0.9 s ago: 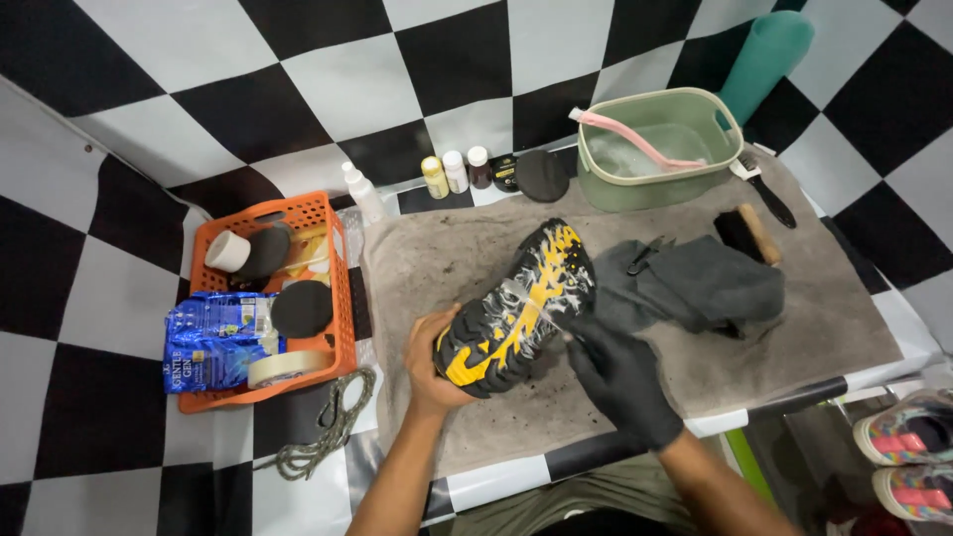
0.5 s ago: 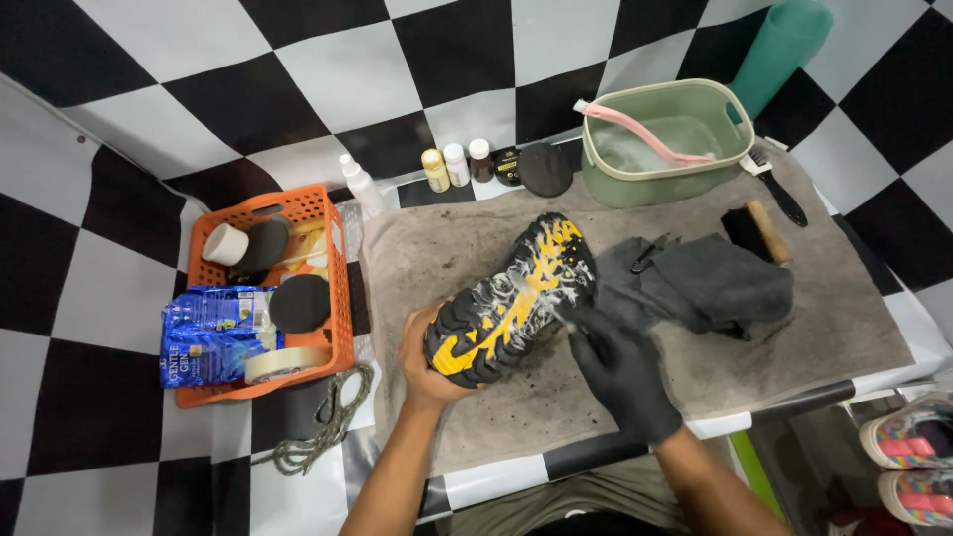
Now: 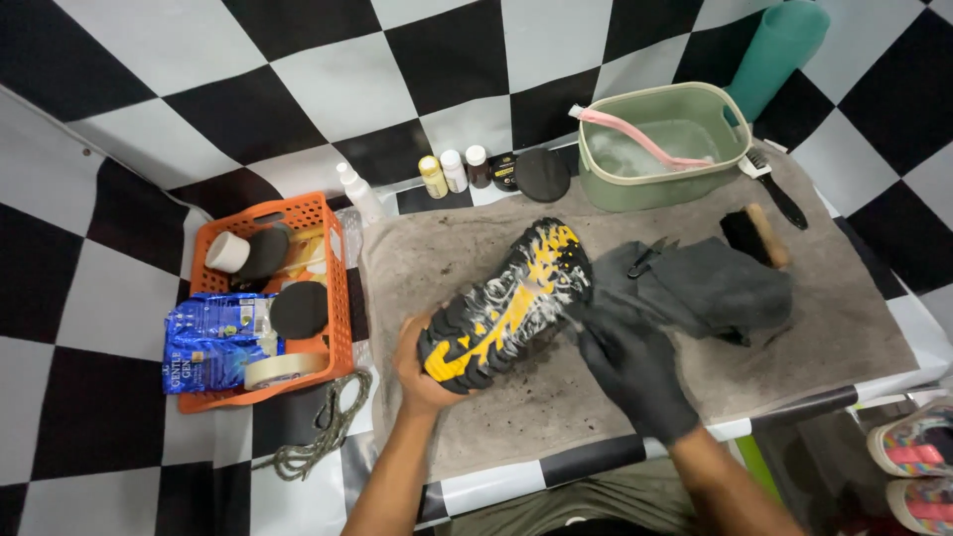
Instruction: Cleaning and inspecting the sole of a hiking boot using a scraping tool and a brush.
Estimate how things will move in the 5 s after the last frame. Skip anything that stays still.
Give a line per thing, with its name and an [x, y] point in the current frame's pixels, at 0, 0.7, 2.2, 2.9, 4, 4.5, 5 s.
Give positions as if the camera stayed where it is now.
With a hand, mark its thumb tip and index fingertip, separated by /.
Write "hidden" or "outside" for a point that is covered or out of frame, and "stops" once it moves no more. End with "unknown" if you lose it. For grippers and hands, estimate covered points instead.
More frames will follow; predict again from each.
grey hiking boot with black and yellow sole: [503, 308] [496, 300] [482, 293] [504, 317] stops
small clear toothbrush: [563, 313] [669, 202] [558, 302] [555, 296] [566, 279] stops
left hand: [489, 364]/[443, 328] [482, 361]/[439, 324] [464, 341]/[416, 304] [497, 360]/[454, 334] [481, 362]/[457, 336] stops
right hand: [576, 316]/[570, 305] [690, 216]/[696, 199] [586, 317]/[572, 310] [582, 314]/[579, 302] [593, 316]/[593, 304] [587, 308]/[582, 283] [591, 303]/[584, 284]

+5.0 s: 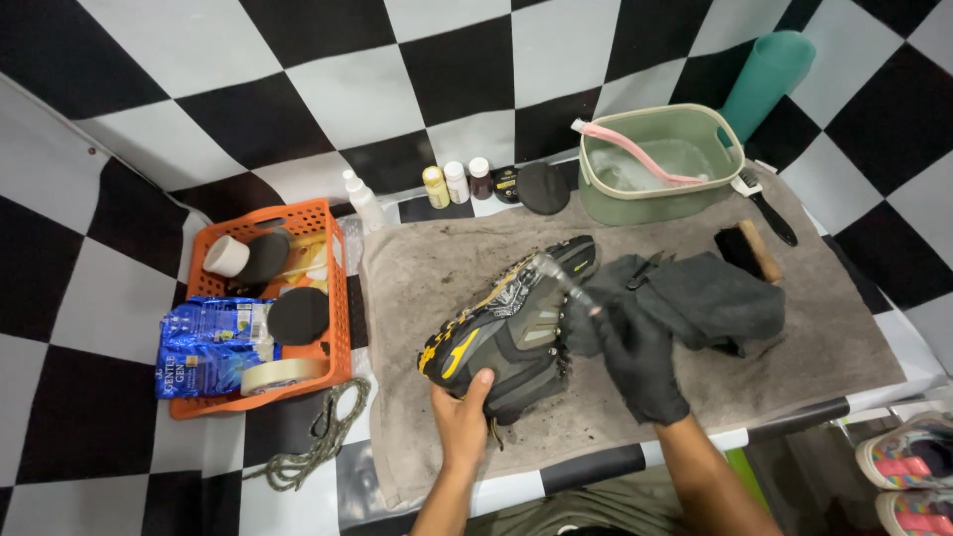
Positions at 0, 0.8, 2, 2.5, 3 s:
small clear toothbrush: [569, 287] [573, 296] [603, 271] [597, 278] [596, 278]
right hand: [595, 313]/[588, 295] [593, 321]/[585, 305] [623, 299]/[620, 281] [614, 306]/[605, 310] [615, 305]/[605, 299]

